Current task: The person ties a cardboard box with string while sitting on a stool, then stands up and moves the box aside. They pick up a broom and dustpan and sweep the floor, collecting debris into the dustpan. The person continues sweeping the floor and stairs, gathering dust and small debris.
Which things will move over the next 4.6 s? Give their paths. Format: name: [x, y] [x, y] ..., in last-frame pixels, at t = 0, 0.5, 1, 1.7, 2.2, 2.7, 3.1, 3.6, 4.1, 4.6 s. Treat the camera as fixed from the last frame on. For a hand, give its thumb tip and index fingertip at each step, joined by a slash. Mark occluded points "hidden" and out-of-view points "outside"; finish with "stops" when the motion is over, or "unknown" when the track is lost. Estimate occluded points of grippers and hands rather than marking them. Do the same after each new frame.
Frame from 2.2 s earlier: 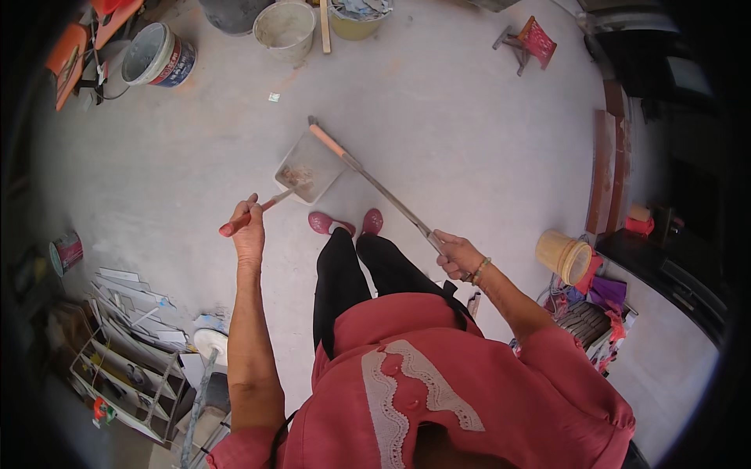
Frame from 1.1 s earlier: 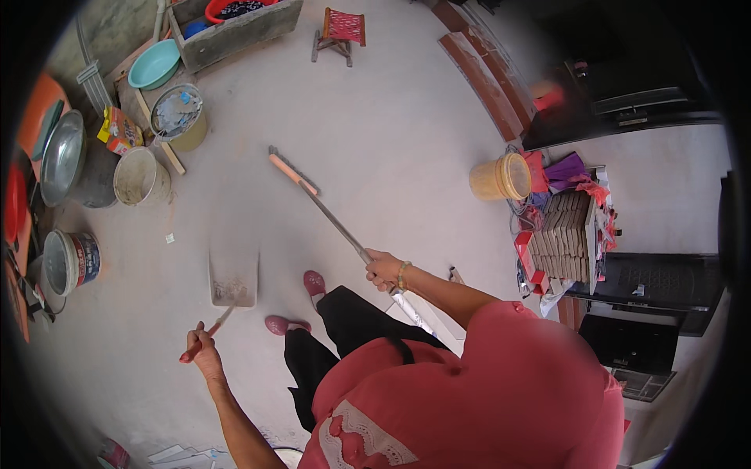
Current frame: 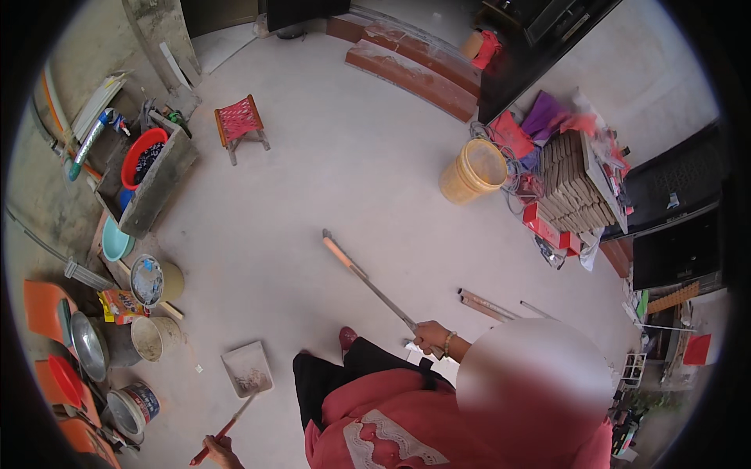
broom with orange head and metal handle: [370, 284] [441, 227] [448, 163] [433, 80] [447, 61] [450, 67] [434, 31] [405, 18] [407, 17] [404, 28]
white dustpan with long red handle: [249, 380] [259, 276] [287, 217] [312, 182] [324, 148] [339, 143] [337, 149] [354, 109] stops
left hand: [213, 435]/[217, 439] [194, 324]/[198, 331] [224, 233]/[227, 242] [262, 181]/[265, 190] [302, 134]/[304, 143] [317, 131]/[320, 140] [326, 131]/[317, 164] [396, 30]/[399, 41] [413, 18]/[411, 20] [420, 26]/[415, 30]
right hand: [415, 334]/[415, 336] [464, 281]/[465, 280] [474, 207]/[475, 207] [461, 108]/[459, 109] [463, 80]/[462, 80] [463, 82]/[462, 81] [448, 46]/[446, 46] [403, 25]/[402, 25] [401, 29]/[399, 31] [402, 37]/[401, 41]

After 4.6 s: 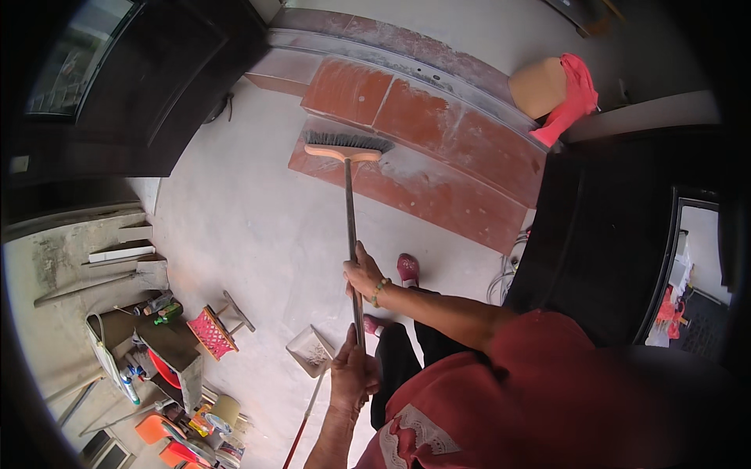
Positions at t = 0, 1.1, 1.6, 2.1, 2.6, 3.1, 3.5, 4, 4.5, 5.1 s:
broom with orange head and metal handle: [351, 223] [433, 183] [395, 175] [366, 247] [405, 258] [386, 240] [355, 207] [339, 200] [323, 228] [338, 211]
left hand: [362, 346]/[360, 326] [415, 310]/[416, 286] [404, 301]/[399, 281] [371, 383]/[367, 363] [394, 374]/[397, 360] [394, 346]/[391, 329] [373, 300]/[372, 288] [361, 290]/[359, 278] [364, 384]/[360, 383] [372, 316]/[360, 303]
right hand: [349, 264]/[354, 247] [421, 216]/[418, 209] [393, 206]/[391, 207] [362, 296]/[362, 290] [395, 294]/[398, 297] [384, 270]/[387, 274] [356, 232]/[359, 239] [343, 226]/[345, 233] [327, 279]/[328, 280] [335, 242]/[338, 246]

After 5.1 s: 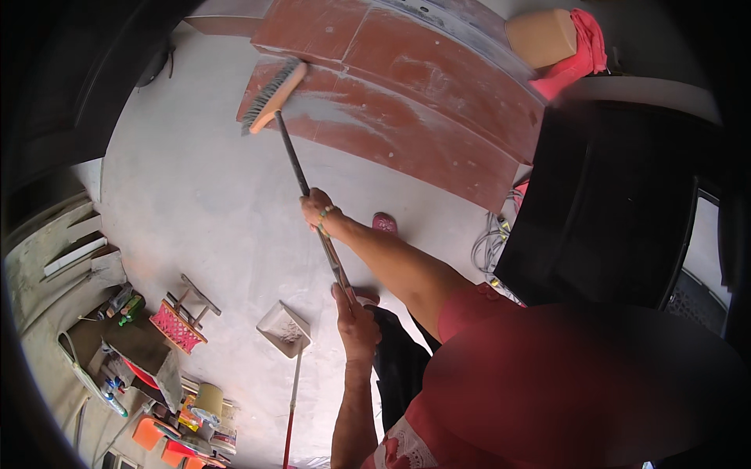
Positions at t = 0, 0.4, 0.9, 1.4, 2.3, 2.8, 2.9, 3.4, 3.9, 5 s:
broom with orange head and metal handle: [297, 170] [360, 220] [414, 190] [331, 180] [400, 246] [414, 210] [412, 200] [418, 191] [422, 195] [422, 266]
white dustpan with long red handle: [287, 335] [287, 335] [287, 335] [287, 335] [287, 335] [287, 335] [287, 335] [290, 342] [294, 289] [302, 260]
left hand: [355, 304]/[337, 288] [358, 402]/[347, 381] [385, 369]/[379, 341] [335, 355]/[324, 330] [385, 397]/[396, 379] [314, 421]/[326, 419] [309, 430]/[319, 434] [280, 441]/[286, 436] [260, 411]/[265, 402] [269, 397]/[273, 387]
right hand: [296, 208]/[301, 213] [349, 285]/[350, 292] [395, 235]/[393, 240] [320, 221]/[323, 227] [387, 295]/[390, 298] [441, 244]/[439, 240] [449, 236]/[446, 233] [451, 216]/[454, 219] [452, 225]/[450, 222] [460, 303]/[454, 285]

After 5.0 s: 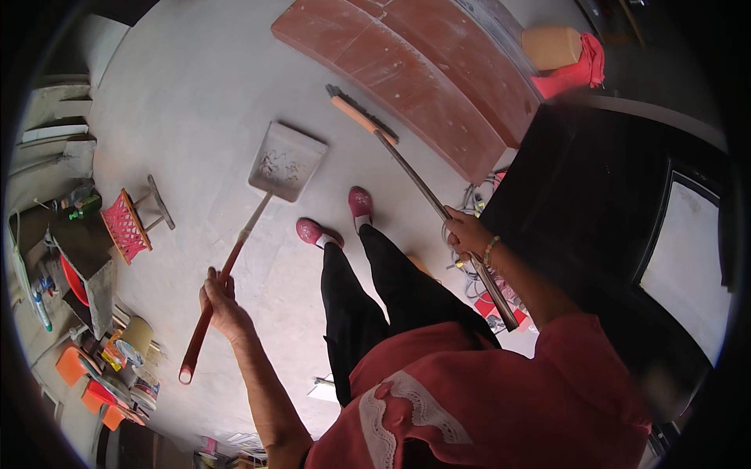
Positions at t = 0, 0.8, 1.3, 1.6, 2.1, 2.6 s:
broom with orange head and metal handle: [417, 179] [328, 137] [278, 113] [274, 172] [213, 148] [263, 213]
white dustpan with long red handle: [283, 171] [253, 277] [250, 280] stops
left hand: [207, 279]/[215, 272] [231, 376]/[236, 373] [234, 378]/[238, 373] [236, 377]/[241, 370] [229, 372]/[238, 370] [240, 371]/[247, 365]
right hand: [448, 225]/[442, 211] [343, 155]/[341, 171] [301, 139]/[299, 136] [321, 198]/[315, 179] [240, 159]/[245, 154] [325, 223]/[321, 208]

